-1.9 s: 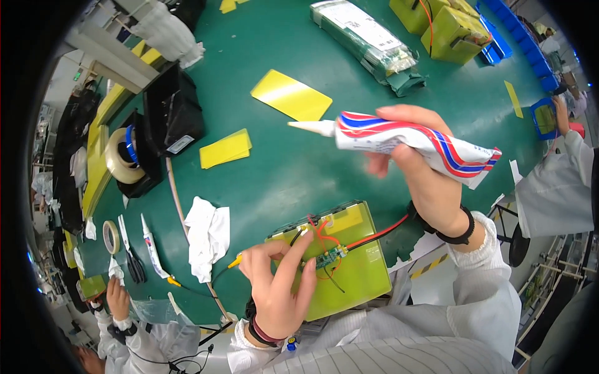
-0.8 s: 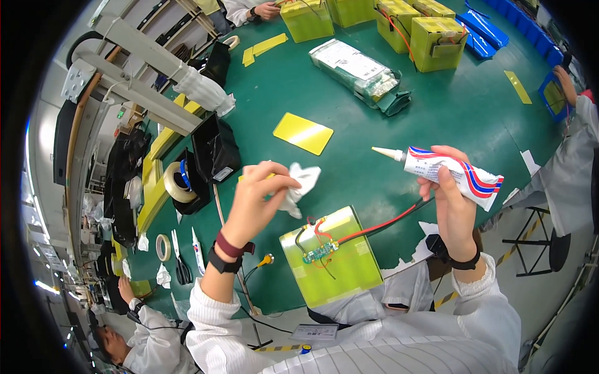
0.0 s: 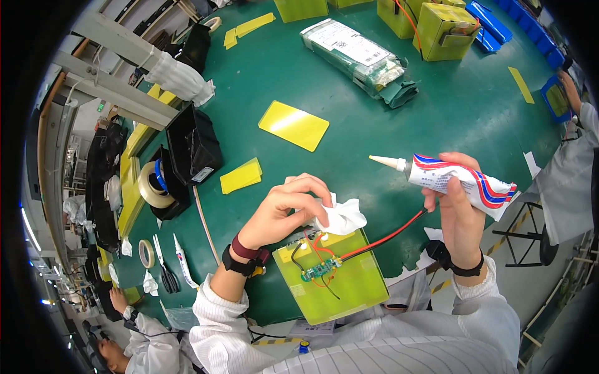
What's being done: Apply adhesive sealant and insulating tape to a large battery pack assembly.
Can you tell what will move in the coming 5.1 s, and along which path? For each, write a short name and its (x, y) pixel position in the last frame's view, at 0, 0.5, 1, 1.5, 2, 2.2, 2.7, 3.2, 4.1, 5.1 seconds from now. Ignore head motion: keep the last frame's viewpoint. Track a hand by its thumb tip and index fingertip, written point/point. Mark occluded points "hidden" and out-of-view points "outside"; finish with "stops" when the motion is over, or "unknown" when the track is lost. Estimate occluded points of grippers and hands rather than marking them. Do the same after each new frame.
white adhesive tube with red and blue stripes: (459, 181) (454, 180) (407, 181) (365, 218) (362, 234) (360, 238) (362, 224) (410, 185) (421, 186) (400, 230)
crumpled white tissue: (341, 216) (337, 200) (339, 197) (335, 214) (336, 217) (333, 218) (334, 213) (309, 187) (179, 235) (180, 237)
left hand: (312, 218)/(324, 225) (311, 207)/(326, 208) (319, 208)/(330, 203) (325, 208)/(331, 213) (326, 208)/(333, 216) (329, 209)/(333, 215) (330, 208)/(337, 212) (293, 186)/(303, 181) (191, 253)/(178, 245) (256, 281)/(281, 245)

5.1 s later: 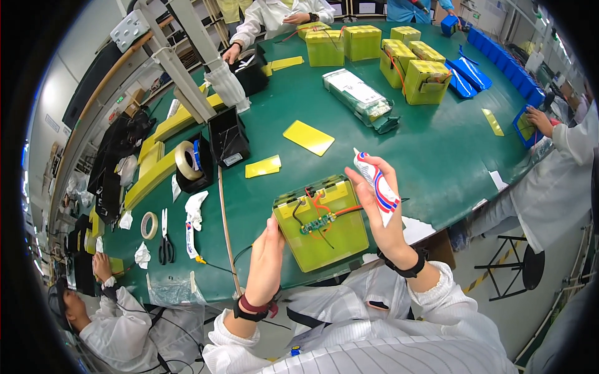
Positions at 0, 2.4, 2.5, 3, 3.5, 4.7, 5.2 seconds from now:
white adhesive tube with red and blue stripes: (377, 185) hidden (369, 163) (374, 159) (371, 155) (368, 158) (365, 162)
large yellow-green battery pack with circuit board and wires: (321, 223) (334, 250) (334, 250) (333, 253) (333, 258) stops
left hand: (270, 220)/(290, 208) (279, 262)/(278, 245) (279, 262)/(278, 245) (281, 266)/(281, 252) (292, 264)/(284, 254) (294, 264)/(284, 254) (286, 265)/(285, 254)

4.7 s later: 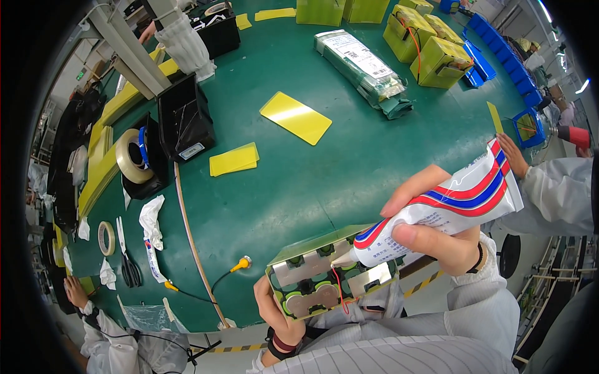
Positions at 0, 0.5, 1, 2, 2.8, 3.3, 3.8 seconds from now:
white adhesive tube with red and blue stripes: (436, 206) (434, 214) (434, 219) stops
left hand: (289, 292)/(272, 275) (278, 292)/(273, 275) stops
right hand: (396, 236)/(389, 207) (387, 247)/(382, 224) (385, 252)/(380, 225) (384, 255)/(380, 228) (381, 258)/(376, 232) unknown

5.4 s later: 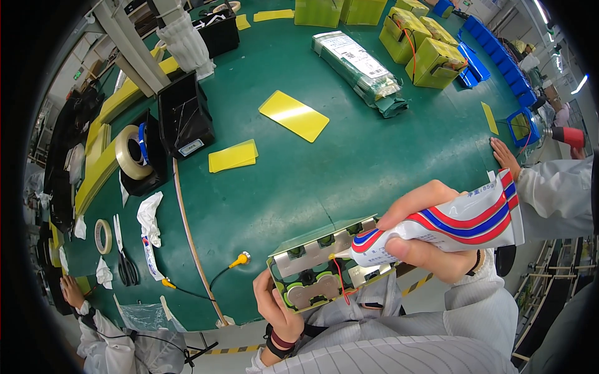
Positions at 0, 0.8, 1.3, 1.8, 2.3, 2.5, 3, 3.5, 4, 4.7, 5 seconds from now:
white adhesive tube with red and blue stripes: (434, 223) (435, 220) (436, 220) (434, 217) (438, 219) (438, 217) (436, 220) (437, 213) (423, 220) (464, 226) (437, 275)
left hand: (276, 289)/(272, 271) (276, 289)/(272, 271) (276, 288)/(272, 272) (276, 288)/(272, 271) (275, 288)/(271, 271) (275, 288)/(271, 271) (276, 288)/(272, 271) (275, 287)/(271, 269) (276, 287)/(271, 267) (199, 281)/(187, 263) (158, 220)/(142, 207)
right hand: (389, 251)/(385, 226) (386, 257)/(388, 226) (389, 254)/(391, 222) (390, 243)/(387, 213) (392, 245)/(389, 218) (393, 240)/(392, 213) (392, 247)/(389, 218) (398, 239)/(398, 207) (398, 232)/(394, 198) (478, 227)/(467, 195) (442, 276)/(438, 241)

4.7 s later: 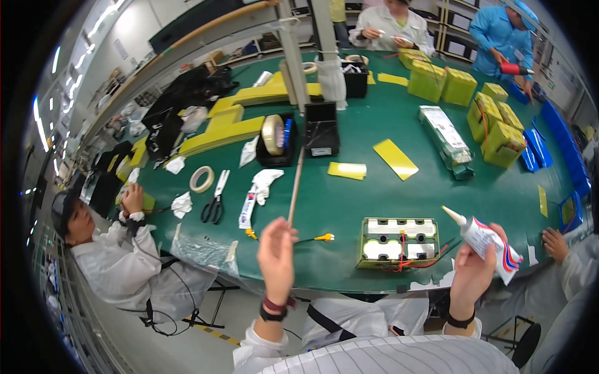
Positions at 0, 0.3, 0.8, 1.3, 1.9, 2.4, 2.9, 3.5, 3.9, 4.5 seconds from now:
white adhesive tube with red and blue stripes: (487, 244) (461, 272) (428, 270) (413, 279) (436, 271) (467, 271) (386, 311) (214, 214) (224, 192) (223, 192)
crumpled white tissue: (267, 183) (262, 181) (321, 223) (354, 264) (293, 240) (297, 201) stops
left hand: (286, 235)/(284, 220) (261, 191)/(253, 176) (287, 220)/(296, 211) (336, 273)/(329, 253) (266, 229)/(258, 212) (270, 196)/(262, 186) (328, 302)/(334, 276) (225, 225)/(220, 216) (228, 208)/(217, 199) (220, 212)/(215, 204)
right hand: (495, 243)/(491, 223) (464, 270)/(466, 248) (429, 267)/(426, 245) (412, 279)/(405, 256) (440, 266)/(426, 249) (469, 268)/(471, 247) (368, 313)/(362, 311) (395, 298)/(399, 284) (385, 302)/(388, 290) (388, 302)/(390, 292)

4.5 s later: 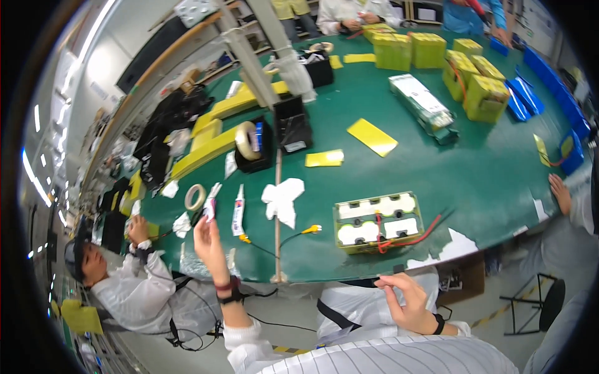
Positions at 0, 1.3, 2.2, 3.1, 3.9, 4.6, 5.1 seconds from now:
large yellow-green battery pack with circuit board and wires: (379, 223) (379, 223) (366, 235) (360, 234) (374, 221) stops
left hand: (213, 224)/(208, 217) (284, 271)/(304, 295) (296, 259)/(301, 247) (294, 268)/(274, 252) (308, 247)/(316, 230) (329, 243)/(334, 235) (330, 242)/(335, 234)
right hand: (386, 287)/(384, 278) (469, 250)/(452, 233) (423, 245)/(418, 233) (415, 255)/(408, 237) (409, 244)/(415, 231) (418, 234)/(417, 228) (418, 232)/(417, 227)

